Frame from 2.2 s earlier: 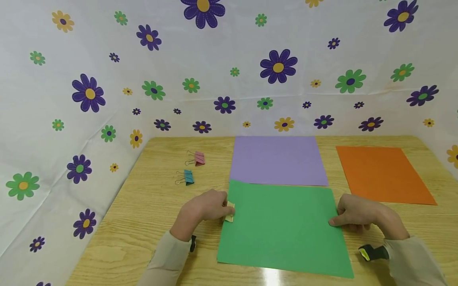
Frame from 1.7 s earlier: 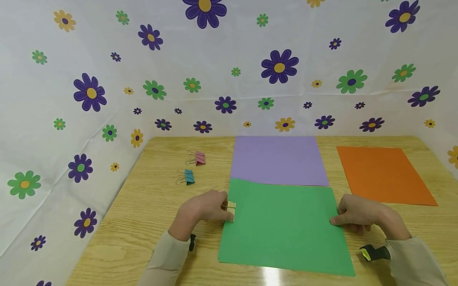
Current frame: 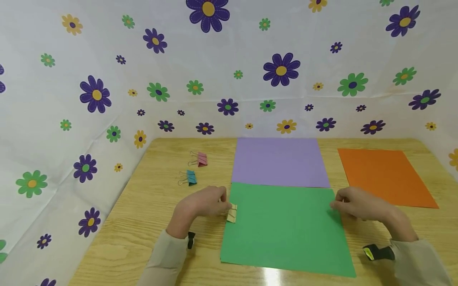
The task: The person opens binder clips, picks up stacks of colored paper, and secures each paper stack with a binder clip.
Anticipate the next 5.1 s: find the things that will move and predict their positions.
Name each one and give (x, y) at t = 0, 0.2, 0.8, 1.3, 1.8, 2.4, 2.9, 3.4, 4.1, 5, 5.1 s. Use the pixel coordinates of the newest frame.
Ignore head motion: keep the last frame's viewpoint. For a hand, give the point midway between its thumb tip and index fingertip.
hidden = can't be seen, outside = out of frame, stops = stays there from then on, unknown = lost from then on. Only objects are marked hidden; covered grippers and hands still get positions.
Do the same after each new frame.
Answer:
left hand: (221, 202) (219, 200) (218, 199) (218, 201) (217, 201) (216, 200) (205, 194) (184, 183) (178, 170) (176, 177) (176, 177)
right hand: (320, 204) (309, 179) (296, 152) (292, 152) (291, 158) (288, 157) (278, 158) (278, 158) (279, 158) (280, 162) (280, 162)

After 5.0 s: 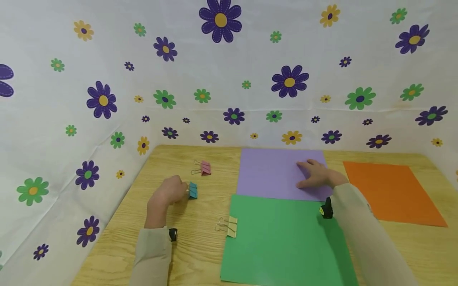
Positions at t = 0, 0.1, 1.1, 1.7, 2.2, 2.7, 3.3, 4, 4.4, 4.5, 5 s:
purple paper stack: (284, 173) (284, 173) (283, 174) (282, 171) (283, 171) (286, 173) (289, 168) (291, 161) (294, 158) (295, 157) (298, 157)
teal binder clip: (192, 190) (192, 191) (189, 190) (190, 182) (191, 176) (194, 179) (197, 181) (191, 169) (188, 173) (189, 173) (196, 167)
left hand: (180, 185) (180, 185) (177, 182) (175, 177) (176, 171) (177, 175) (186, 177) (181, 165) (182, 167) (183, 166) (185, 162)
right hand: (286, 172) (286, 172) (299, 171) (298, 175) (301, 174) (310, 171) (312, 160) (315, 153) (321, 155) (322, 155) (328, 153)

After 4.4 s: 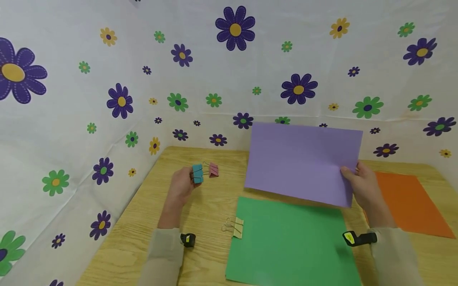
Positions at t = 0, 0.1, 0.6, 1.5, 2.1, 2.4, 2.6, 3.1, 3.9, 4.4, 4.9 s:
purple paper stack: (301, 163) (302, 162) (306, 162) (301, 167) (299, 164) (299, 166) (299, 167) (297, 168) (288, 170) stops
teal binder clip: (198, 173) (198, 174) (205, 168) (215, 168) (223, 168) (227, 168) stops
left hand: (192, 167) (193, 167) (195, 162) (200, 159) (208, 157) (211, 157) stops

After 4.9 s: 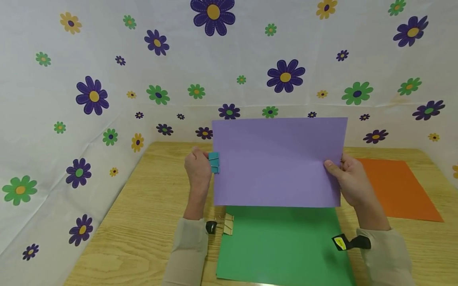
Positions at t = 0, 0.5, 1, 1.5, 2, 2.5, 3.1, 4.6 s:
teal binder clip: (213, 163) (212, 162) (213, 162) (214, 162) (225, 167) (229, 165) (231, 158) (238, 161)
left hand: (197, 152) (195, 151) (195, 151) (199, 152) (217, 161) (213, 159) (215, 154) (223, 157)
right hand: (311, 154) (310, 154) (306, 155) (306, 154) (318, 156) (320, 158) (314, 156) (307, 163)

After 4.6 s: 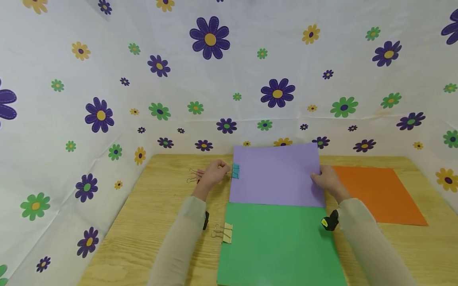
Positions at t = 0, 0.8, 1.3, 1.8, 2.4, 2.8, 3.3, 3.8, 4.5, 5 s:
left hand: (222, 167) (222, 169) (222, 169) (220, 167) (214, 170) (219, 179) stops
right hand: (301, 171) (300, 176) (301, 171) (301, 171) (305, 175) (301, 178) (308, 179) stops

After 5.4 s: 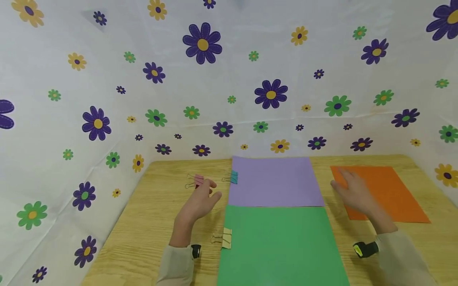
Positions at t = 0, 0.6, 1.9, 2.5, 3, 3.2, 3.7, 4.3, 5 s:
left hand: (213, 187) (214, 186) (212, 187) (200, 184) (183, 173) (182, 174) (184, 176) (184, 174) (184, 172)
right hand: (320, 172) (350, 171) (355, 178) stops

